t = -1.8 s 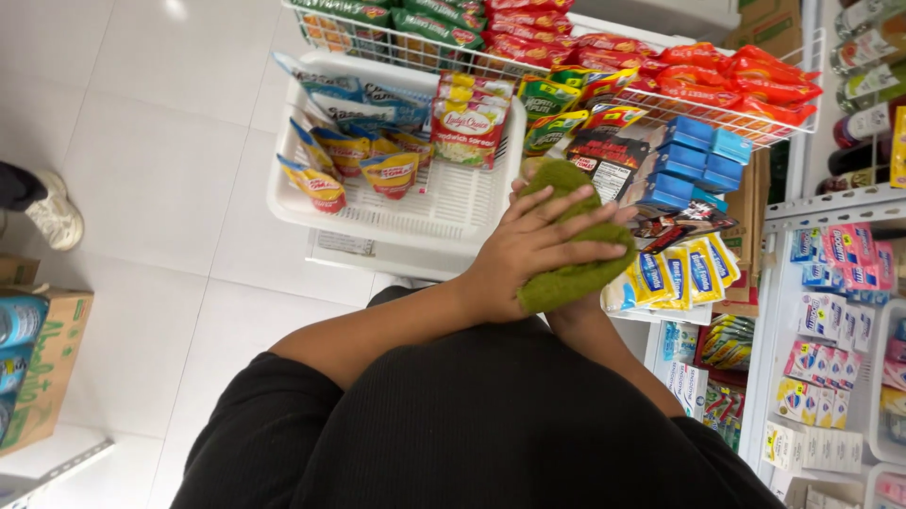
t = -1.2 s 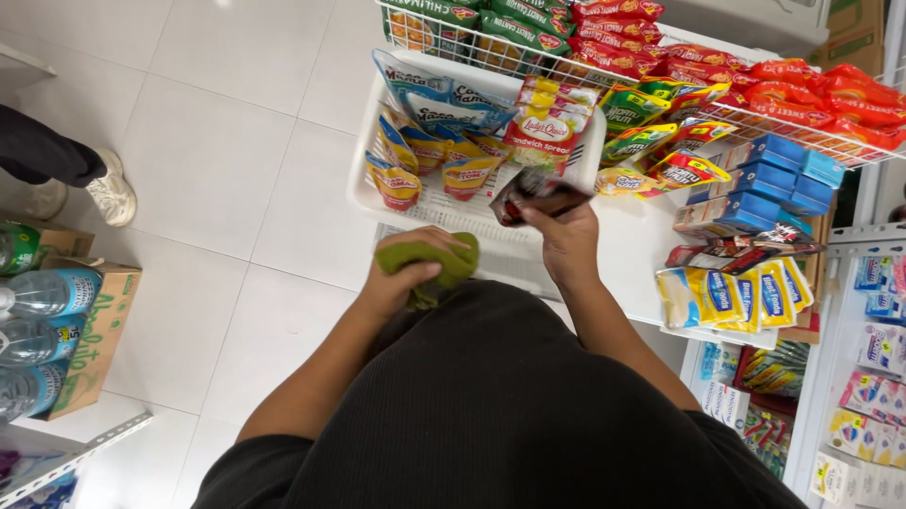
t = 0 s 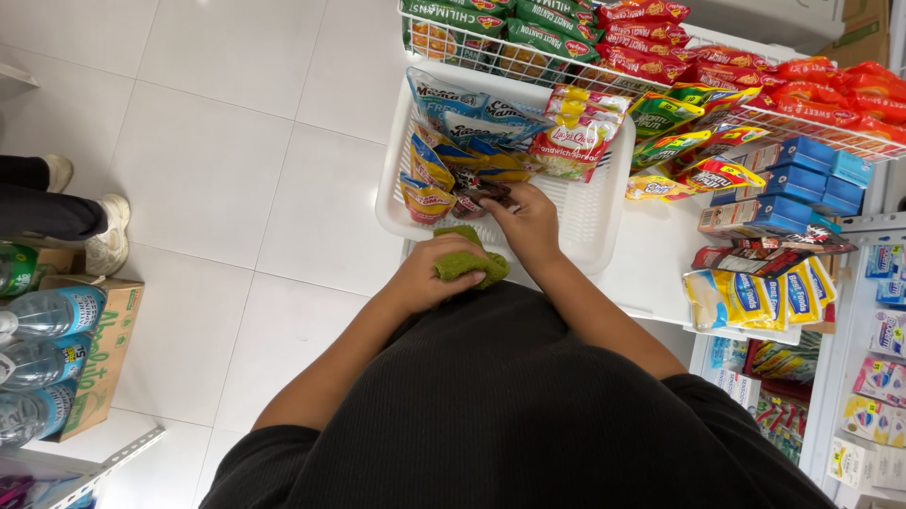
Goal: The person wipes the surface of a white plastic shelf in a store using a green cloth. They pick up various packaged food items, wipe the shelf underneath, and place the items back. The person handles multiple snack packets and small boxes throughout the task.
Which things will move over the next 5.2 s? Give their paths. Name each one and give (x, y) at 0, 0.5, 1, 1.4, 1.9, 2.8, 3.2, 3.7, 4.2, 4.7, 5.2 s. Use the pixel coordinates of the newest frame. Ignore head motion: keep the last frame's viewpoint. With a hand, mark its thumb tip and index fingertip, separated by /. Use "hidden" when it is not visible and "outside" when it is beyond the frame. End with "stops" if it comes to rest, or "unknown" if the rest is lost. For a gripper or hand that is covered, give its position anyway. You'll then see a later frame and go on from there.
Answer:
green cloth: (470, 259) (512, 264) (683, 288) (720, 272) (673, 239) (630, 225) (653, 281) (713, 236) (579, 261) (495, 265) (434, 250)
black and red sauce pouch: (743, 260) (743, 260) (743, 260) (743, 260) (726, 250) (691, 242) (742, 222) (730, 200) (665, 232) (552, 236) (557, 217)
left hand: (486, 276)/(488, 257) (527, 270)/(532, 256) (715, 284)/(705, 271) (754, 261)/(740, 253) (679, 214)/(671, 205) (662, 242)/(668, 186) (683, 291)/(689, 270) (764, 296)/(777, 215) (622, 266)/(602, 214) (520, 245)/(509, 216) (456, 232)/(437, 209)
right hand: (485, 198)/(492, 193) (554, 224)/(559, 220) (794, 281)/(796, 266) (787, 259)/(796, 237) (754, 252)/(741, 243) (769, 241)/(747, 241) (773, 232)/(714, 185) (754, 217)/(683, 185) (731, 234)/(678, 176) (541, 292)/(541, 183) (612, 190)/(501, 183)

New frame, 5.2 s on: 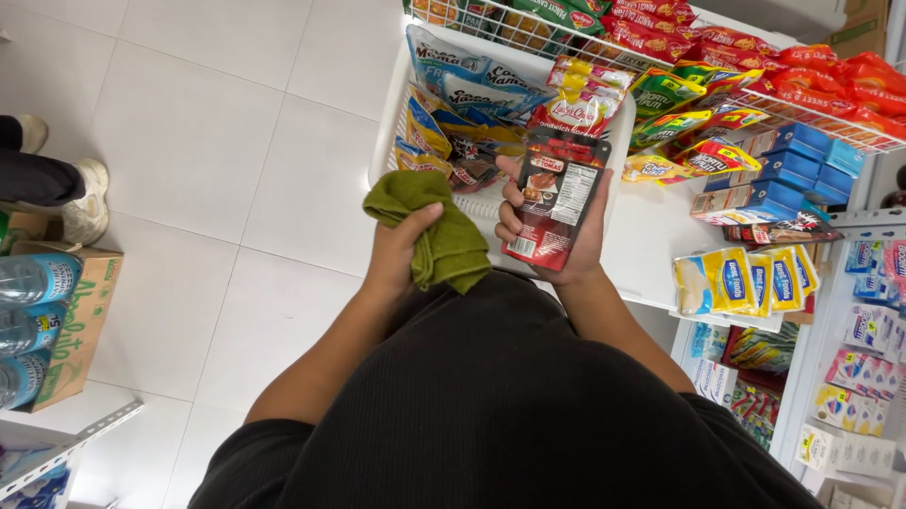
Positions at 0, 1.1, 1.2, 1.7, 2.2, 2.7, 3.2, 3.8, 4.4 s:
green cloth: (428, 226) (405, 225) (405, 225) (406, 225) (407, 225) (387, 197) (588, 227) (795, 264) (778, 253)
black and red sauce pouch: (553, 198) (494, 178) (494, 180) (483, 182) (475, 175) stops
black and red sauce pouch: (781, 232) (781, 232) (781, 232) (781, 232) (781, 232) (781, 232) (781, 232) (800, 224) (856, 238)
left hand: (451, 208)/(432, 185) (423, 202)/(402, 188) (422, 202)/(401, 187) (422, 200)/(401, 187) (422, 200)/(401, 188) (398, 181)/(373, 159) (610, 252)/(602, 167) (785, 277)/(824, 246) (773, 269)/(797, 237)
right hand: (610, 173)/(499, 160) (501, 190)/(517, 178) (495, 194)/(511, 190) (490, 192)/(491, 189) (482, 185)/(488, 190) (497, 205)/(497, 187) (693, 234)/(688, 227) (807, 236)/(836, 226) (886, 256)/(876, 244)

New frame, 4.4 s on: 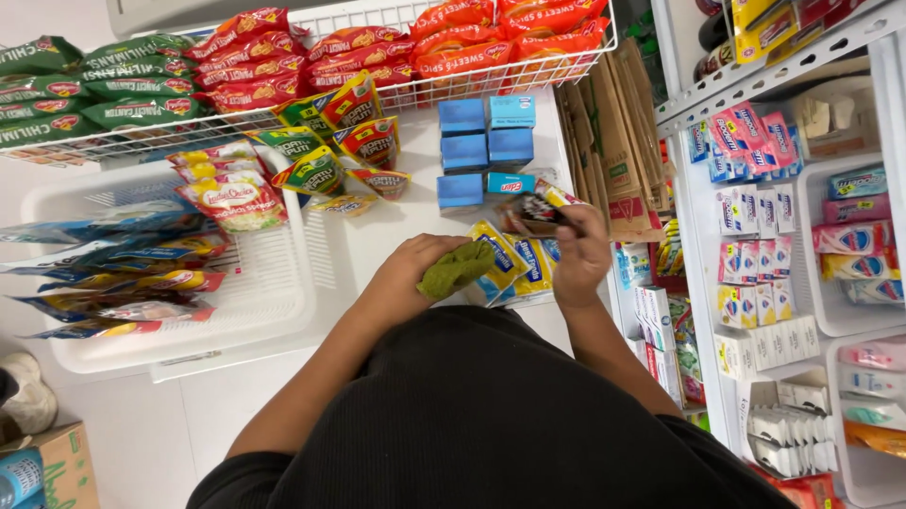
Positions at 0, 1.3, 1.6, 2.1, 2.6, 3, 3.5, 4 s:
green cloth: (457, 267) (235, 394) (229, 331) (140, 363) (75, 371) (74, 375) (83, 370) (109, 357)
black and red sauce pouch: (538, 215) (293, 338) (221, 419) (200, 327) (192, 301) (159, 311) (214, 286) (207, 288)
left hand: (461, 285)/(468, 243) (273, 405)/(228, 335) (247, 333)/(258, 299) (154, 361)/(149, 332) (91, 365)/(87, 342) (93, 371)/(87, 348) (99, 367)/(96, 342) (129, 363)/(118, 324)
right hand: (561, 227)/(557, 214) (325, 273)/(315, 320) (183, 396)/(221, 405) (248, 263)/(239, 285) (228, 261)/(216, 267) (203, 277)/(188, 280) (247, 300)/(259, 282) (237, 229)/(219, 213)

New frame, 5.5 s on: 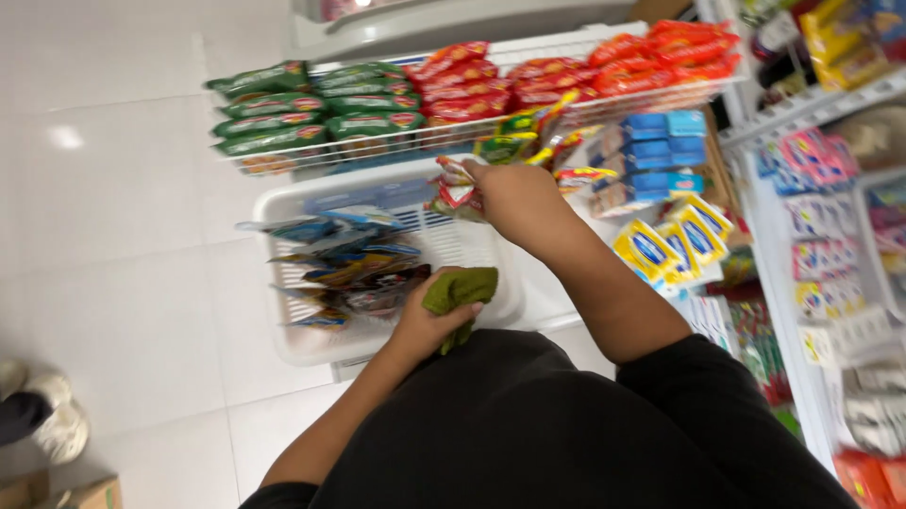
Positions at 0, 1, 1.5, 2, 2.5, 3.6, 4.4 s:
green cloth: (460, 294) (559, 266) (569, 286) (560, 283) (575, 281) (790, 230) (771, 255)
Lady's Choice sandwich spread pouch: (456, 195) (587, 266) (576, 249) (581, 244) (571, 255) stops
Lady's Choice sandwich spread pouch: (456, 181) (603, 250) (602, 230) (615, 225) (623, 224) (709, 185) (657, 200)
Lady's Choice sandwich spread pouch: (457, 168) (602, 235) (602, 217) (609, 226) stops
left hand: (478, 306)/(470, 274) (602, 271)/(565, 246) (582, 274)/(560, 272) (579, 273)/(552, 273) (592, 273)/(566, 269) (854, 273)/(852, 212) (827, 280)/(841, 240)
right hand: (484, 194)/(466, 167) (607, 260)/(597, 251) (634, 262)/(619, 225) (637, 253)/(623, 214) (637, 261)/(621, 222) (782, 191)/(709, 195) (731, 192)/(664, 216)

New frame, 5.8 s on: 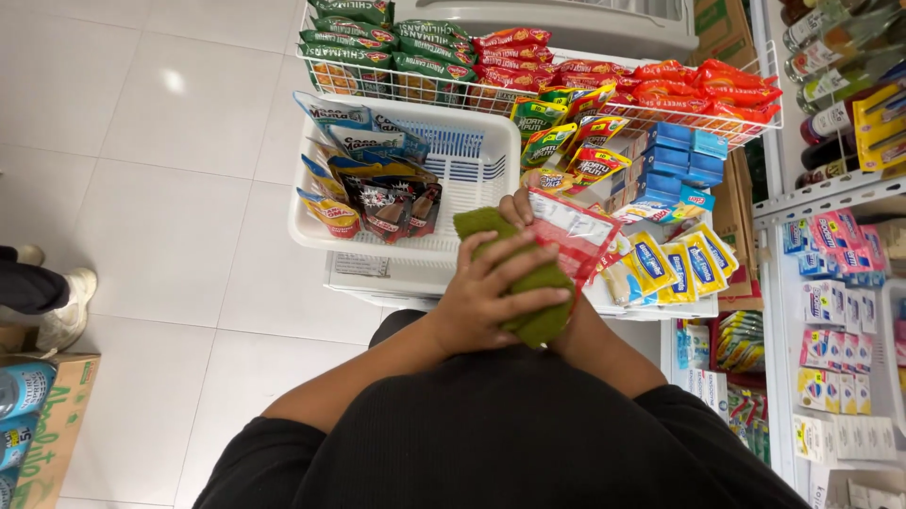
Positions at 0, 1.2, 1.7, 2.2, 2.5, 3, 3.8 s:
green cloth: (517, 276) (476, 270) (476, 273) (470, 273) (460, 262) (543, 211) (480, 246)
Lady's Choice sandwich spread pouch: (569, 238) (485, 222) (464, 228) (493, 213) (536, 208) (564, 175) (525, 217)
left hand: (551, 332)/(569, 298) (496, 268)/(491, 236) (495, 270)/(491, 238) (489, 268)/(483, 234) (468, 265)/(446, 209) (579, 281)/(584, 202) (514, 247)/(501, 212)
right hand: (547, 213)/(534, 209) (507, 184)/(500, 191) (472, 246)/(459, 193) (486, 247)/(496, 192) (553, 227)/(523, 179) (580, 192)/(519, 176) (528, 202)/(532, 169)

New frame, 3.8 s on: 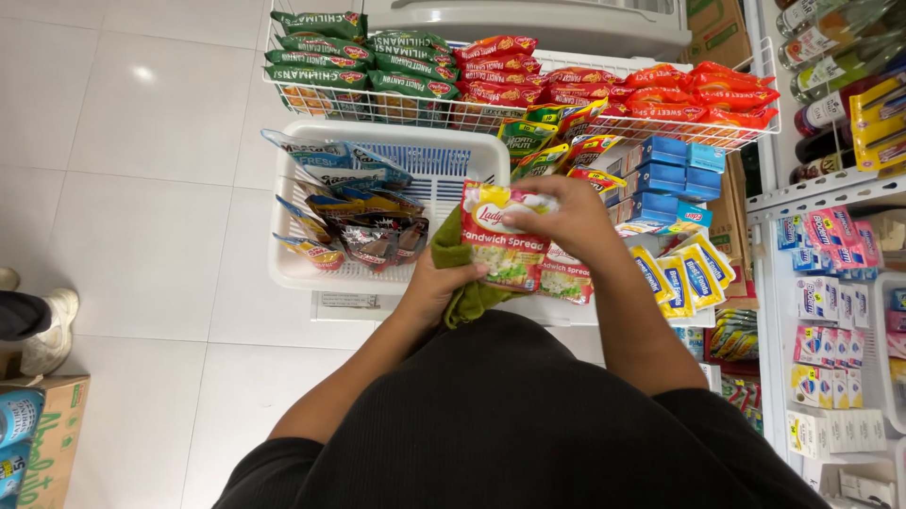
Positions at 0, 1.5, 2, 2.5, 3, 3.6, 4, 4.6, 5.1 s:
green cloth: (460, 269) (471, 275) (476, 269) (557, 307) (566, 288) (579, 290) (596, 300) (462, 275) (554, 290)
Lady's Choice sandwich spread pouch: (566, 274) (566, 274) (566, 274) (566, 274) (575, 268) (593, 262) (496, 264) (519, 308) (487, 244)
Lady's Choice sandwich spread pouch: (505, 236) (438, 161) (451, 158) stops
left hand: (495, 270)/(480, 231) (480, 294)/(476, 252) (483, 279)/(476, 242) (565, 316)/(562, 286) (569, 287)/(546, 267) (577, 283)/(544, 257) (643, 372)/(621, 293) (463, 268)/(434, 251) (609, 344)/(600, 276)
right hand: (507, 224)/(510, 188) (454, 142)/(434, 132) (452, 165)/(441, 145) (595, 277)/(605, 253) (610, 273)/(603, 259) (610, 237)/(568, 246) (574, 250)/(520, 267) (560, 275)/(508, 286) (577, 247)/(515, 261)

